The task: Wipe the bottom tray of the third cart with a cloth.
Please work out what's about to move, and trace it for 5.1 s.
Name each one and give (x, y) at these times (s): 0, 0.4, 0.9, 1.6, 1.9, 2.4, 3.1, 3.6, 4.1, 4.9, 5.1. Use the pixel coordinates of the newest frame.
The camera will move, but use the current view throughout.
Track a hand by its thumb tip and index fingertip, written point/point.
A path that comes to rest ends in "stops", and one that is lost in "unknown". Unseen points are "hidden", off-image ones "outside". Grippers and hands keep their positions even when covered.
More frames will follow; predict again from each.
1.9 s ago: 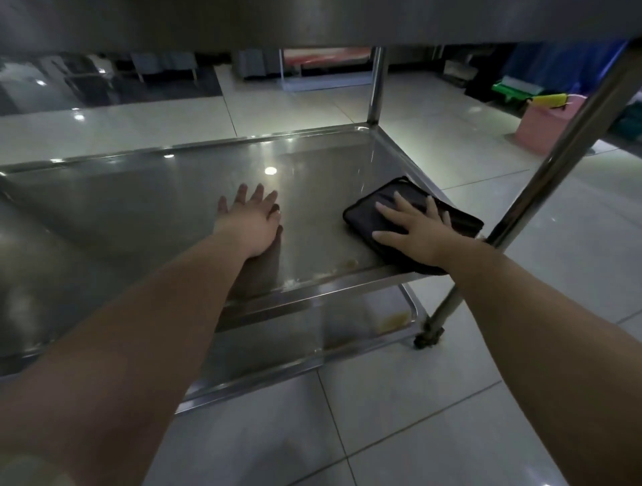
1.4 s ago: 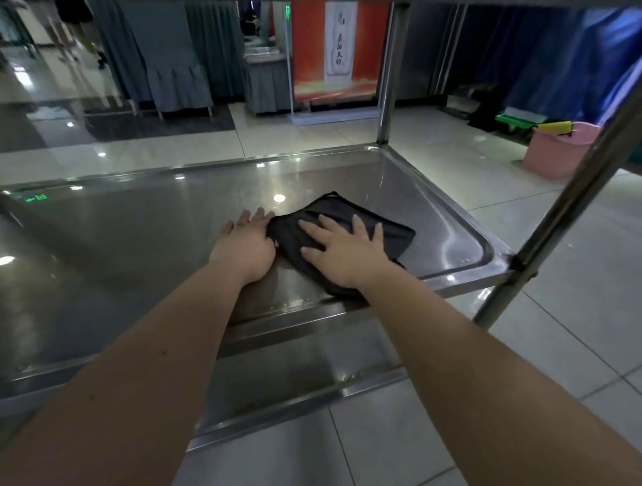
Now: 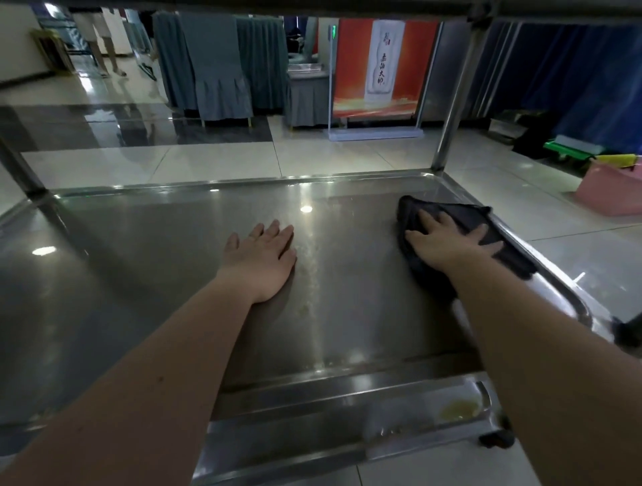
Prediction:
dark cloth with yellow underside: (456, 243) (363, 225) (331, 219) (455, 285) (281, 319) (229, 313) (282, 277) (143, 253) (215, 235) (176, 274) (55, 301)
left hand: (291, 246)/(290, 222) (279, 246)/(270, 214) (282, 247)/(270, 216) (262, 243)/(270, 217) (213, 266)/(226, 234) (290, 306)/(269, 266) (332, 285)/(321, 246) (195, 245)/(180, 223) (256, 232)/(246, 208) (220, 274)/(219, 243) (113, 291)/(113, 258)
right hand: (407, 230)/(421, 210) (329, 221)/(332, 201) (294, 216)/(298, 196) (405, 272)/(416, 245) (208, 318)/(228, 279) (311, 276)/(307, 262) (319, 240)/(317, 229) (298, 257)/(301, 236) (307, 259)/(315, 234) (307, 259)/(312, 236) (300, 260)/(306, 239)

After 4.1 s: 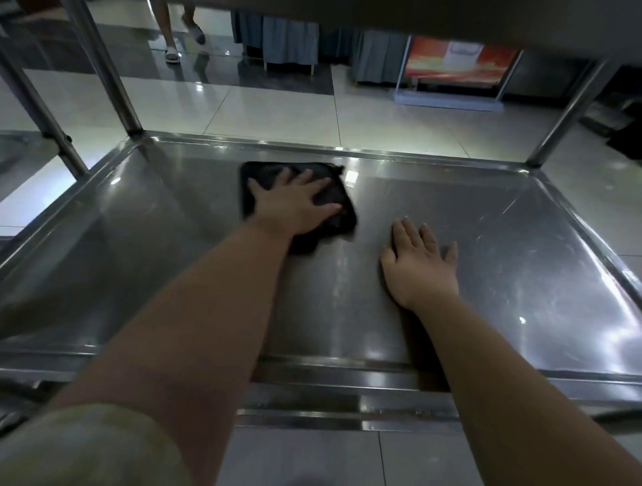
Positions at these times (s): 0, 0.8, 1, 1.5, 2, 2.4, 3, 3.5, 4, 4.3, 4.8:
dark cloth with yellow underside: (297, 202) (264, 237) (163, 244) (87, 272) (252, 308) (99, 318) (40, 318) (132, 288) (179, 212) (145, 195) (301, 193)
left hand: (339, 208)/(329, 180) (307, 246)/(305, 214) (213, 245)/(209, 212) (141, 274)/(143, 230) (303, 325)/(294, 272) (168, 321)/(156, 263) (123, 304)/(94, 257) (195, 287)/(180, 240) (219, 221)/(214, 186) (194, 198)/(184, 171) (333, 206)/(333, 181)
right hand: (387, 245)/(396, 220) (387, 245)/(392, 220) (380, 245)/(387, 223) (246, 255)/(255, 226) (272, 229)/(268, 217) (253, 255)/(263, 236) (202, 279)/(223, 242) (230, 254)/(236, 233) (314, 235)/(314, 214) (309, 227)/(312, 205) (311, 228)/(342, 199)

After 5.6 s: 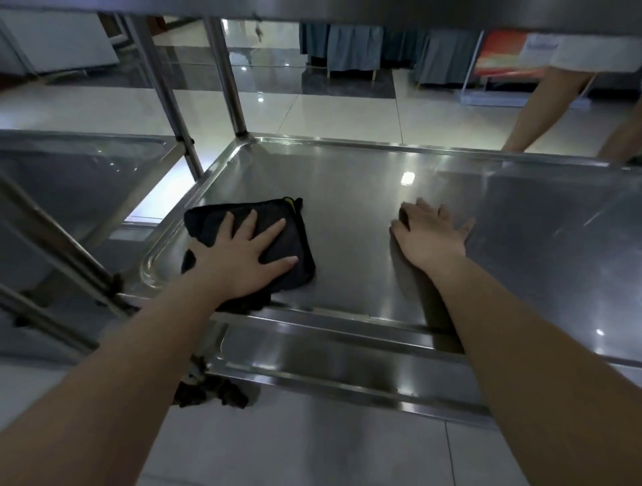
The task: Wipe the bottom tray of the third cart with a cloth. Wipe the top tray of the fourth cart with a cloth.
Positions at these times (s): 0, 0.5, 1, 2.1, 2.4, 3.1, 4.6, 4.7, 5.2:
dark cloth with yellow underside: (249, 251) (483, 312) (492, 320) hidden hidden hidden outside outside outside
left hand: (295, 257)/(282, 218) (554, 347)/(539, 299) (465, 305)/(425, 278) unknown
right hand: (397, 222)/(400, 217) (495, 238)/(472, 226) (464, 269)/(470, 255) unknown

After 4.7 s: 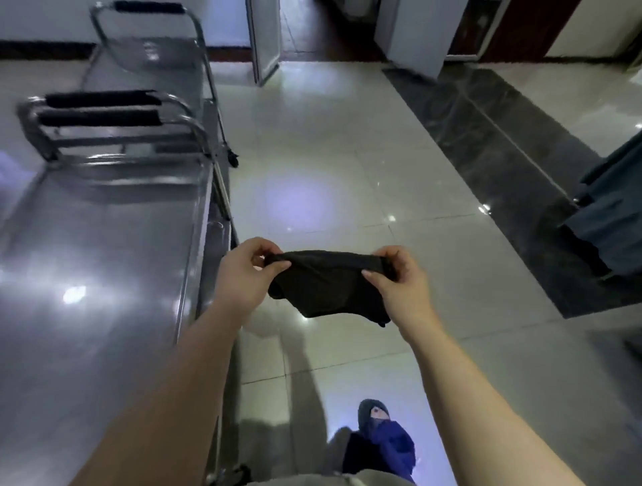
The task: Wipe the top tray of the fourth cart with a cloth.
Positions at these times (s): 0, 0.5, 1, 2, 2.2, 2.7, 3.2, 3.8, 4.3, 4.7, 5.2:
dark cloth with yellow underside: (329, 284) (261, 216) (242, 214) (215, 244) (207, 239) (199, 290) (189, 271) (203, 239) (195, 314) (180, 359) (184, 416)
left hand: (285, 263)/(280, 256) (221, 233)/(218, 219) (223, 238)/(217, 234) (201, 285)/(191, 285) (183, 306)/(170, 309) (172, 334)/(155, 332) (169, 338)/(153, 334) (174, 332)/(156, 335) (168, 358)/(151, 355) (174, 433)/(152, 438) (182, 427)/(158, 432)
right hand: (364, 273)/(372, 257) (276, 198)/(273, 182) (251, 194)/(242, 186) (209, 255)/(196, 244) (197, 252)/(183, 244) (200, 309)/(175, 307) (181, 291)/(162, 281) (195, 255)/(179, 245) (194, 337)/(168, 333) (181, 387)/(151, 386) (163, 400)/(145, 412)

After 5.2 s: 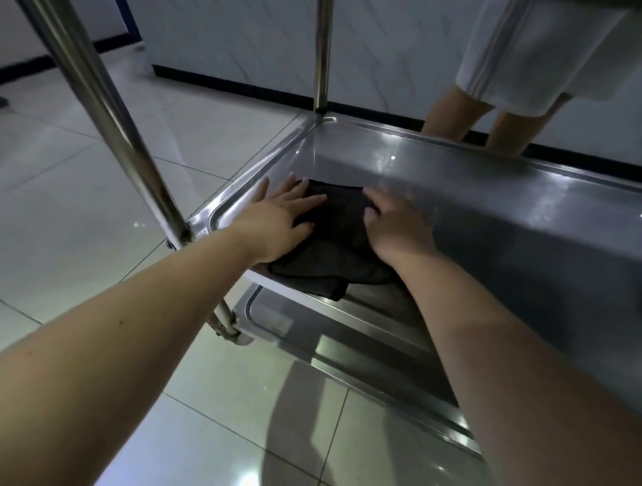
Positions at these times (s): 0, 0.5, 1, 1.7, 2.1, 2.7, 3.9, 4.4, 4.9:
dark cloth with yellow underside: (329, 234) (262, 208) (394, 192) (398, 290) (528, 365) outside (601, 474) (604, 462) (540, 435)
left hand: (311, 218)/(324, 190) (300, 205)/(286, 179) (417, 216)/(424, 181) (457, 312)/(444, 261) (497, 325)/(478, 289) (532, 463)/(527, 442) (514, 422)/(518, 394) (503, 417)/(502, 383) (513, 420)/(506, 383)
right hand: (368, 208)/(363, 187) (375, 225)/(380, 201) (406, 211)/(427, 185) (419, 222)/(406, 210) (520, 298)/(497, 279) outside (552, 450)/(579, 426) (553, 441)/(570, 416) (498, 436)/(494, 399)

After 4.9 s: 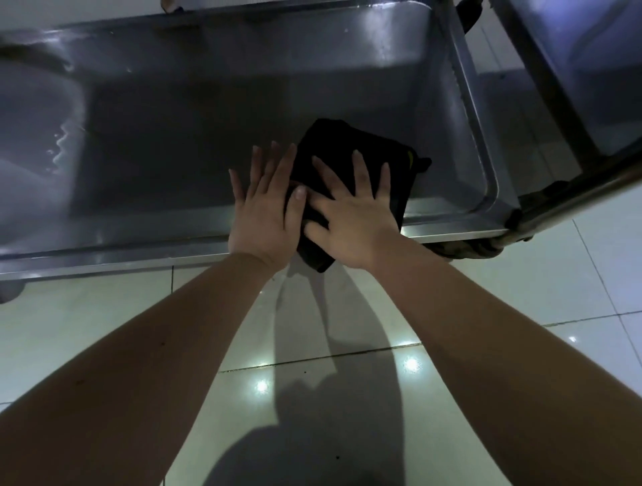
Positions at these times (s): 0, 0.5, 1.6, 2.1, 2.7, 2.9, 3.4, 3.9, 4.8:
dark cloth with yellow underside: (351, 188) (347, 185) (418, 132) (296, 139) (272, 148) (284, 170) (337, 179) (220, 204) (96, 203)
left hand: (300, 185)/(291, 146) (257, 175)/(257, 138) (243, 177)/(250, 142) (236, 178)/(223, 133) (220, 162)/(206, 122) (215, 167)/(207, 130) (215, 167)/(213, 133) (272, 209)/(257, 169) (149, 200)/(134, 163)
right hand: (301, 218)/(292, 177) (304, 202)/(307, 157) (368, 140)/(387, 100) (259, 159)/(254, 126) (232, 173)/(223, 131) (243, 195)/(238, 156) (282, 190)/(299, 151) (290, 189)/(290, 156) (172, 188)/(173, 159)

